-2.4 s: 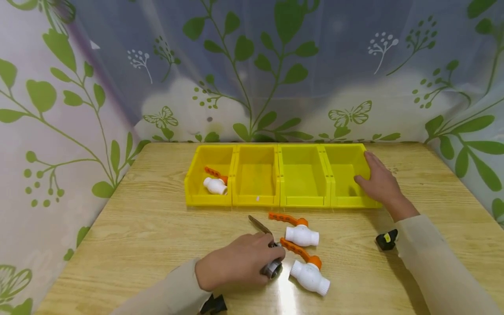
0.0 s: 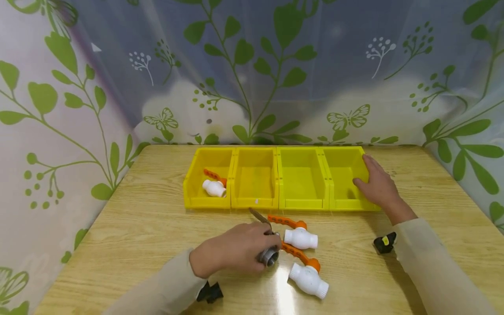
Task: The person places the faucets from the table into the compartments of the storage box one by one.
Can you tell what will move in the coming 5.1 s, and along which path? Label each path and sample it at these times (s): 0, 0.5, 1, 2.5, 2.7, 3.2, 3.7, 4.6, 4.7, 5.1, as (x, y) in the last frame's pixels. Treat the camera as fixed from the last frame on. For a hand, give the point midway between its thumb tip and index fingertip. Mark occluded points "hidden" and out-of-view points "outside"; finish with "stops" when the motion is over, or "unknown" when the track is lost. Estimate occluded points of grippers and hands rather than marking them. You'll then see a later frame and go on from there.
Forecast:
metal valve faucet with brown handle: (269, 252) (270, 250) (272, 244) (274, 241) (274, 241) (273, 239) (271, 232) (267, 223) (266, 220) (264, 214)
left hand: (270, 254) (271, 252) (275, 247) (276, 243) (275, 243) (275, 243) (272, 235) (270, 225) (269, 223) (266, 217)

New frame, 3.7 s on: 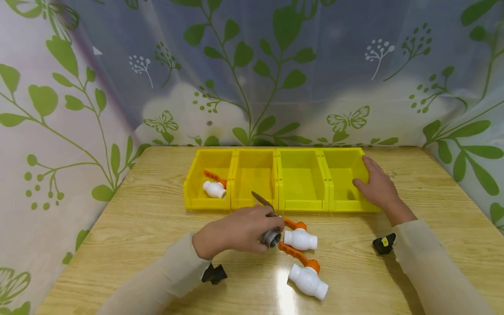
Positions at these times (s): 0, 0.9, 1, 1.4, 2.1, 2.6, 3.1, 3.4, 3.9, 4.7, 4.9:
metal valve faucet with brown handle: (271, 234) (268, 225) (267, 222) (264, 216) (261, 207) (258, 202) (256, 198) (257, 196) (258, 191) (261, 184) (261, 183)
left hand: (273, 237) (270, 227) (269, 225) (267, 219) (263, 211) (260, 206) (259, 202) (259, 199) (263, 195) (267, 188) (267, 187)

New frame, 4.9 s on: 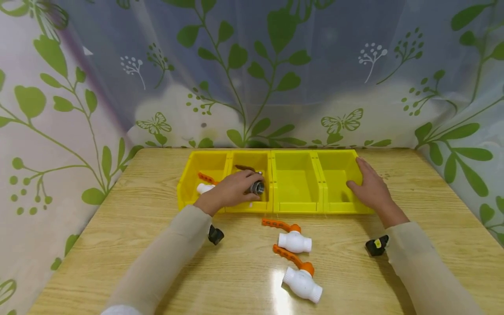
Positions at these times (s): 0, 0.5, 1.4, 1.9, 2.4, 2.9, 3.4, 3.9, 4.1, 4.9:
left hand: (262, 189) (263, 189) (261, 192) (261, 193) (261, 194) (263, 193) (261, 187) (253, 179) (247, 176) (212, 172)

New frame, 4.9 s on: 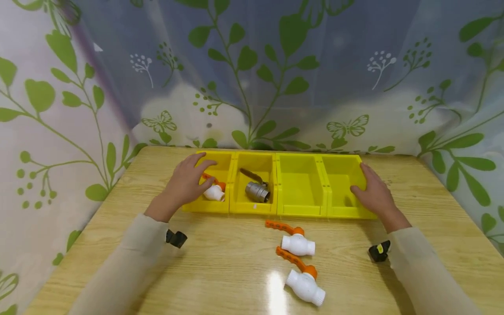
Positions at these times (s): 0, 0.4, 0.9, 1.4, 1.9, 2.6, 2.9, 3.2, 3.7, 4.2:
left hand: (217, 172) (195, 169) (181, 173) (181, 175) (191, 167) (202, 165) (205, 165) (204, 165) (201, 167) unknown

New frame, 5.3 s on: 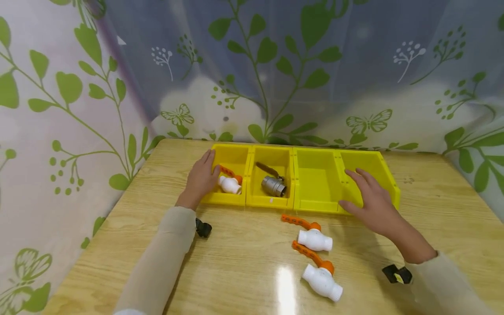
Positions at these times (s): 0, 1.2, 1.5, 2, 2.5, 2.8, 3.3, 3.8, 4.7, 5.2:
white plastic faucet with orange handle: (315, 238) (313, 239) (313, 237) (311, 237) (310, 239) (310, 238) (310, 238) (310, 238) (322, 232) (330, 227)
right hand: (338, 184) (301, 238) (301, 236) (299, 236) (300, 237) (300, 237) (299, 237) (298, 237) (311, 232) (319, 227)

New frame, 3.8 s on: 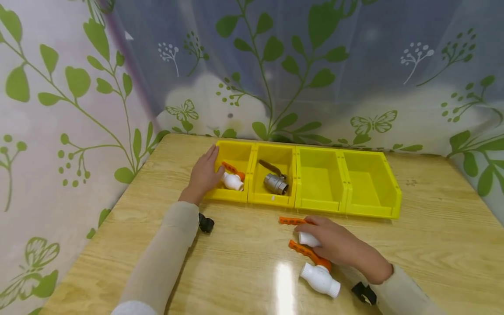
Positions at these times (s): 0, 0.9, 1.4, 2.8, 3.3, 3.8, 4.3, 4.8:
white plastic faucet with orange handle: (311, 236) (323, 231) (331, 226) (338, 212) (344, 205) (347, 202) (352, 198) (357, 193)
right hand: (299, 236) (312, 231) (320, 226) (327, 215) (332, 207) (334, 204) (340, 199) (344, 194)

